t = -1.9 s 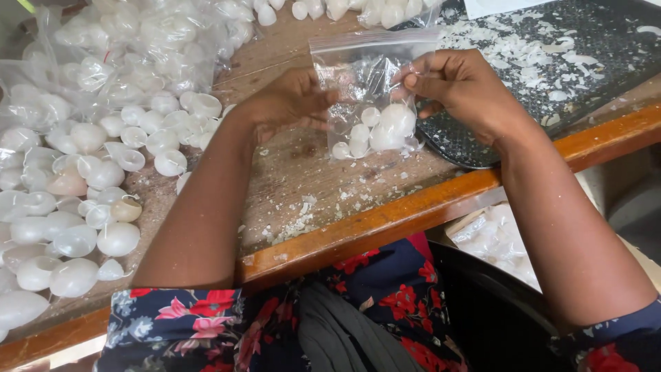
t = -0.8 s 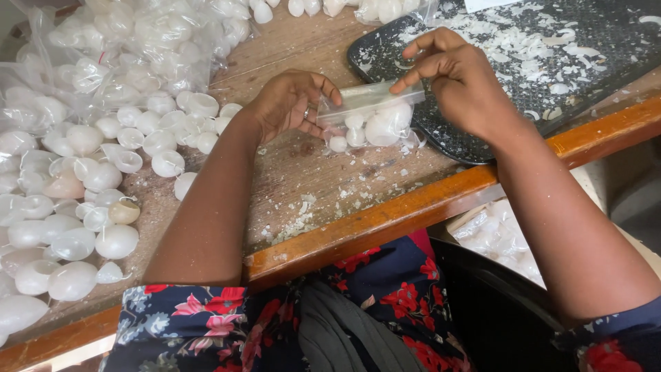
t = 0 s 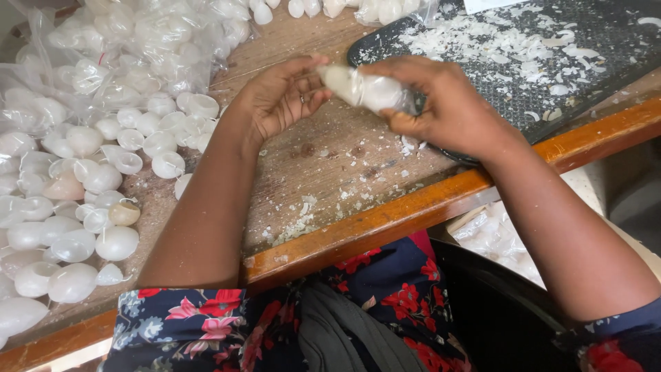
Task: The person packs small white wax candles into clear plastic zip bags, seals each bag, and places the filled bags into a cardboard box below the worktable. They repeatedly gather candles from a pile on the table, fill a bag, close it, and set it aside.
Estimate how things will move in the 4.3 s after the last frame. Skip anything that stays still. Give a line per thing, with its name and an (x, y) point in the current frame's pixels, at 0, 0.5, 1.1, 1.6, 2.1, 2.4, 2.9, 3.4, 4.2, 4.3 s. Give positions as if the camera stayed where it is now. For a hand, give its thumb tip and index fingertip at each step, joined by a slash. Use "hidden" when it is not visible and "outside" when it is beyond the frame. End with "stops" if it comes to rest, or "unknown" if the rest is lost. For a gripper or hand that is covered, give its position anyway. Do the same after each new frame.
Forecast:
small clear zip bag of white candles: (367, 89) (390, 68) (631, 154) (535, 269) (527, 265) hidden hidden hidden hidden hidden
fuller clear zip bag of white candles: hidden hidden hidden hidden hidden hidden hidden hidden (261, 39) (317, 54)
left hand: (322, 65)/(329, 68) (394, 89)/(383, 84) (582, 195)/(567, 119) (572, 211)/(605, 192) (572, 203)/(602, 178) (564, 209)/(589, 182) (602, 192)/(632, 177) (312, 45)/(320, 28) (292, 84)/(280, 23) (339, 98)/(344, 32)
right hand: (379, 122)/(357, 78) (420, 78)/(397, 48) outside/(616, 142) (503, 224)/(494, 220) (495, 204)/(483, 197) (478, 255)/(468, 243) (534, 226)/(527, 232) (404, 147)/(393, 148) (387, 148)/(381, 145) (404, 139)/(387, 132)

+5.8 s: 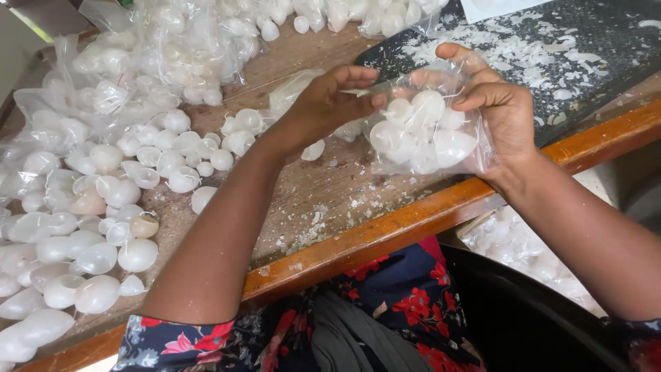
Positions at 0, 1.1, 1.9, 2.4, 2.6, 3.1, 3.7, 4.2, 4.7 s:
fuller clear zip bag of white candles: (426, 124) (385, 121) (398, 87) (632, 158) (644, 203) (553, 261) (552, 262) (546, 261) hidden
left hand: (381, 101)/(374, 72) (359, 71)/(360, 80) (386, 94)/(381, 96) (612, 169)/(598, 173) (616, 205)/(596, 183) (595, 222)/(575, 194) (600, 222)/(581, 197) (600, 238)/(594, 208) (403, 108)/(449, 92)
right hand: (459, 105)/(441, 49) (431, 104)/(426, 77) (438, 99)/(429, 92) outside/(650, 148) outside (563, 244)/(555, 228) (533, 266)/(542, 232) (543, 274)/(541, 233) (571, 254)/(536, 233)

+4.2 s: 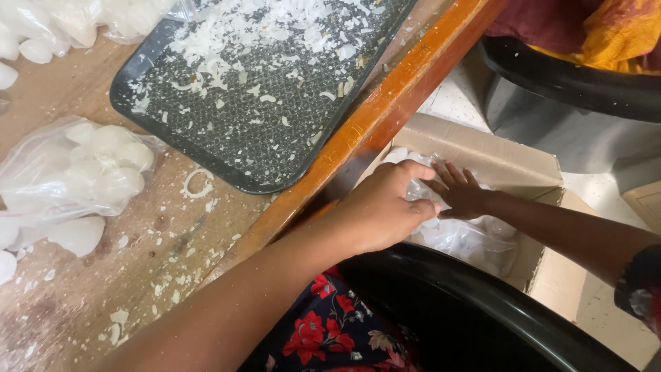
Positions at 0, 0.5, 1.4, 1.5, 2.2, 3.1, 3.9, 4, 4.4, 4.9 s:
clear red-striped zip bag of white candles: (81, 170) (81, 170) (166, 149) (177, 162) (198, 130) (151, 171) (162, 177) (162, 173) (179, 152) (181, 154)
left hand: (436, 206)/(428, 169) (103, 173)/(150, 131) (74, 161)/(73, 158) (87, 170)/(78, 167) (110, 170)/(105, 150) outside (56, 219)/outside (45, 223)/outside outside outside
right hand: (438, 219)/(424, 180) (360, 304)/(336, 271) (96, 248)/outside (100, 240)/outside (178, 128)/(127, 82) (80, 198)/(84, 179) (104, 192)/(98, 148) (108, 162)/(114, 149) (96, 107)/(107, 102) (108, 112)/(35, 57)

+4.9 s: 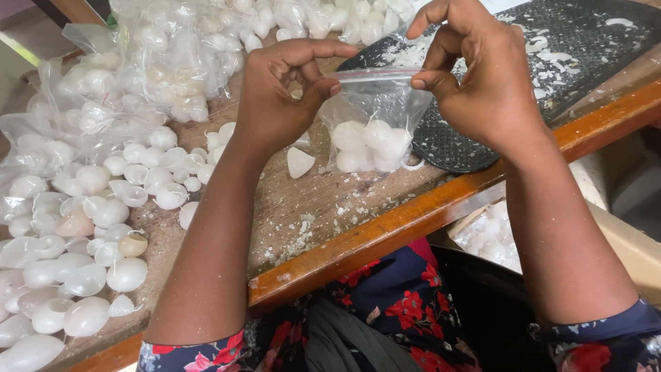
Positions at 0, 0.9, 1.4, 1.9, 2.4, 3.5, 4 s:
clear red-striped zip bag of white candles: (372, 124) (374, 133) (375, 135) (372, 134) (373, 132) (377, 135) (379, 137)
left hand: (342, 89)/(350, 50) (365, 98)/(360, 86) (369, 98)/(364, 89) (372, 102)/(367, 93) (364, 98)/(356, 91) (376, 96)/(373, 85) (368, 97)/(357, 88)
right hand: (414, 72)/(418, 31) (380, 94)/(385, 84) (382, 88)/(394, 94) (382, 93)/(396, 91) (395, 91)/(405, 79) (397, 92)/(402, 85) (386, 95)/(388, 80)

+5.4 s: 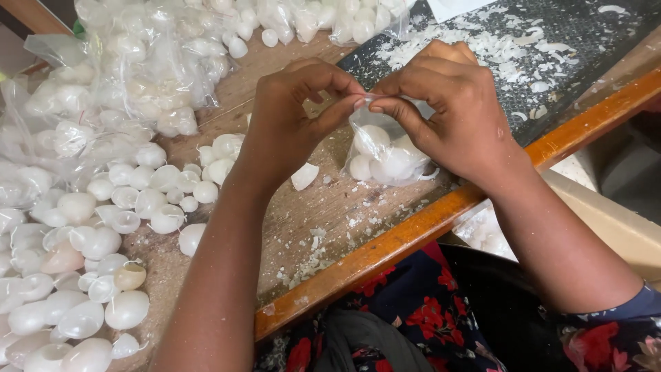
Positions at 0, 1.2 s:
left hand: (364, 103)/(358, 93) (378, 108)/(377, 99)
right hand: (372, 105)/(387, 103) (396, 99)/(400, 96)

